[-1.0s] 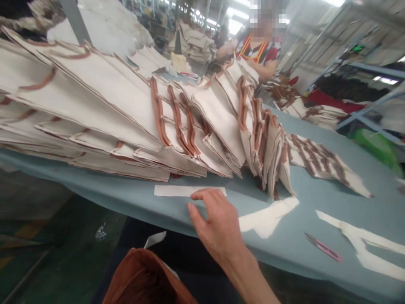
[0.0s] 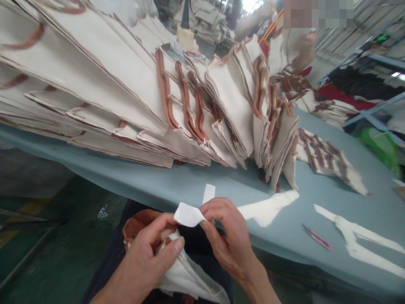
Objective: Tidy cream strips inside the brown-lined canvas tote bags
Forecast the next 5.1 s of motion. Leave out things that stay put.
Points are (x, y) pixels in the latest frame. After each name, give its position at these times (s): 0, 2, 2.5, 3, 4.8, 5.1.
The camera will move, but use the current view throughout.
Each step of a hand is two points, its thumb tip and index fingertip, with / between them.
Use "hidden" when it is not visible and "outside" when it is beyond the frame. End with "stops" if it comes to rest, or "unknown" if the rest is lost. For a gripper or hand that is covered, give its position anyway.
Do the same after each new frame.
brown-lined canvas tote bag: (174, 266) (147, 289) hidden hidden outside outside
single cream fabric strip: (196, 214) outside outside outside outside outside
left hand: (183, 236)/(185, 226) (152, 233)/(142, 237) unknown

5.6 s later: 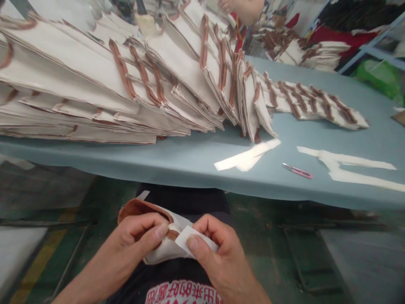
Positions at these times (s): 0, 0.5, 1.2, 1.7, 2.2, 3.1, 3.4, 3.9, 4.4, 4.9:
brown-lined canvas tote bag: (161, 235) (175, 226) (177, 228) (181, 227) (184, 222) (171, 219) (170, 212) (175, 225) (175, 222) (171, 230)
single cream fabric strip: (191, 239) (199, 242) (200, 239) (202, 234) (204, 226) (195, 231) (193, 230) (192, 276) (183, 279) (174, 276)
left hand: (170, 226)/(163, 250) (194, 233)/(187, 258) (195, 231)/(182, 258) (196, 224)/(185, 249) (192, 223)/(191, 237) (183, 230)/(192, 235) (182, 229)/(193, 234) (179, 226)/(184, 241) (163, 236)/(176, 248) (163, 225)/(171, 234)
right hand: (183, 238)/(192, 250) (198, 242)/(209, 258) (201, 238)/(215, 252) (202, 234)/(217, 246) (200, 224)/(212, 236) (194, 223)/(197, 220) (194, 216)/(193, 216) (194, 233)/(186, 204) (188, 242)/(198, 243) (183, 236)/(191, 240)

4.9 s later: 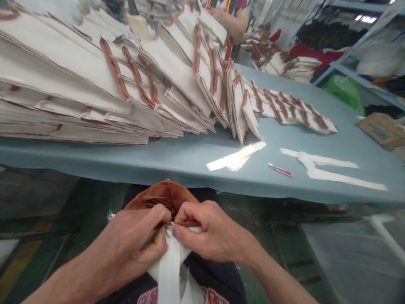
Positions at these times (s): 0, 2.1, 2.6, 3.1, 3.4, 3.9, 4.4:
brown-lined canvas tote bag: (166, 228) (174, 235) (186, 235) (192, 233) (188, 238) (181, 242) (186, 238)
single cream fabric strip: (169, 272) (186, 284) (188, 301) (196, 288) (194, 278) (187, 294) (186, 295)
left hand: (157, 223)/(165, 233) (168, 232)/(168, 247) (193, 253)/(168, 270) (199, 249)/(168, 259) (197, 234)/(163, 245) (192, 252)/(163, 261) (174, 257)/(158, 280)
right hand: (177, 233)/(185, 236) (194, 251)/(196, 258) (191, 259)/(201, 269) (202, 258)/(205, 263) (195, 232)/(213, 252) (194, 245)/(195, 264) (187, 260)/(196, 262)

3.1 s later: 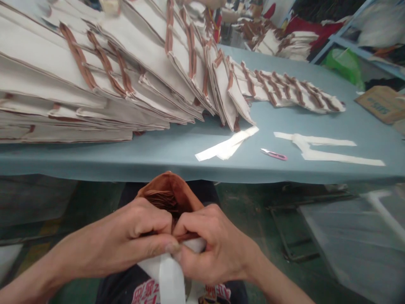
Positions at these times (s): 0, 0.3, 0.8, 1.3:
brown-lined canvas tote bag: (171, 226) (164, 232) (160, 236) (166, 232)
single cream fabric strip: (171, 281) (169, 272) (163, 287) (163, 289)
left hand: (177, 242)/(144, 255) (168, 228)/(141, 241) (170, 245)/(143, 257) (155, 251)/(139, 275)
right hand: (180, 250)/(183, 255) (172, 225)/(193, 244) (170, 239)/(176, 257) (155, 255)/(175, 255)

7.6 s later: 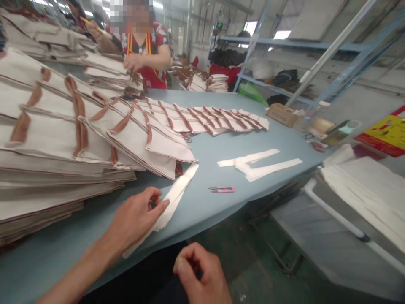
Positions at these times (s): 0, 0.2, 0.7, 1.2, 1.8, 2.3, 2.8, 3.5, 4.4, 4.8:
bunch of cream fabric strips: (170, 201) (175, 196) (183, 208) (177, 218) (167, 237) (142, 274) (107, 293) outside outside outside
left hand: (165, 200)/(161, 201) (173, 191)/(168, 189) (177, 207)/(174, 212) unknown

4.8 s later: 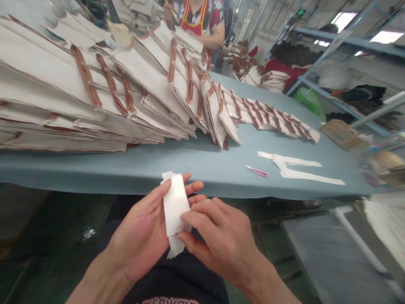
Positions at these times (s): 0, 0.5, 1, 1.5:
left hand: (167, 187)/(187, 178) (171, 188)/(189, 182) (181, 205)/(193, 191) (182, 226)/(188, 195)
right hand: (182, 222)/(185, 227) (181, 223)/(183, 235) (192, 214)/(188, 226) (184, 211)/(182, 221)

